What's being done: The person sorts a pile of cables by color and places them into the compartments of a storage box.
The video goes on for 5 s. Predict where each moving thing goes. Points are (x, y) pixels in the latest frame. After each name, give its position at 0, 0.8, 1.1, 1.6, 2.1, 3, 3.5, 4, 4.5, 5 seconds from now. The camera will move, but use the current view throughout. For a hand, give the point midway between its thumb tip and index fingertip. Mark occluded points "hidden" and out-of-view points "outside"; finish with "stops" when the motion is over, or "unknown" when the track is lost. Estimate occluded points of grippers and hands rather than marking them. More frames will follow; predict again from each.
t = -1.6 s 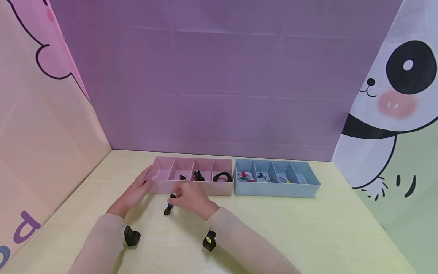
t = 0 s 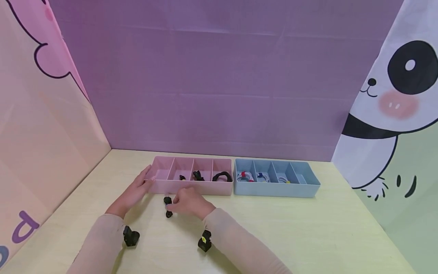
black bundled cable with blue tie: (168, 207) (168, 208) (169, 208) (172, 207) (172, 203) (170, 191) (169, 182) (168, 175) (164, 172) (163, 170)
right hand: (167, 209) (171, 209) (171, 208) (174, 205) (174, 201) (172, 191) (171, 184) (169, 178) (165, 175) (163, 173)

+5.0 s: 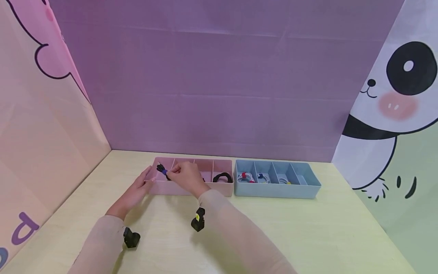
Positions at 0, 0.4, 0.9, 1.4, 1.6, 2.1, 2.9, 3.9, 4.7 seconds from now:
right hand: (164, 174) (161, 172) (161, 170) (161, 169) (163, 169) (164, 171) (166, 173) (179, 177) (197, 182)

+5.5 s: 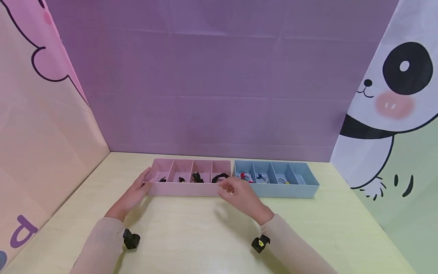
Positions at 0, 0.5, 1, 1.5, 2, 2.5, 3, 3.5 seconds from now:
right hand: (213, 188) (226, 190) (241, 191) (256, 193) (265, 191) (272, 188) (278, 187) (279, 188)

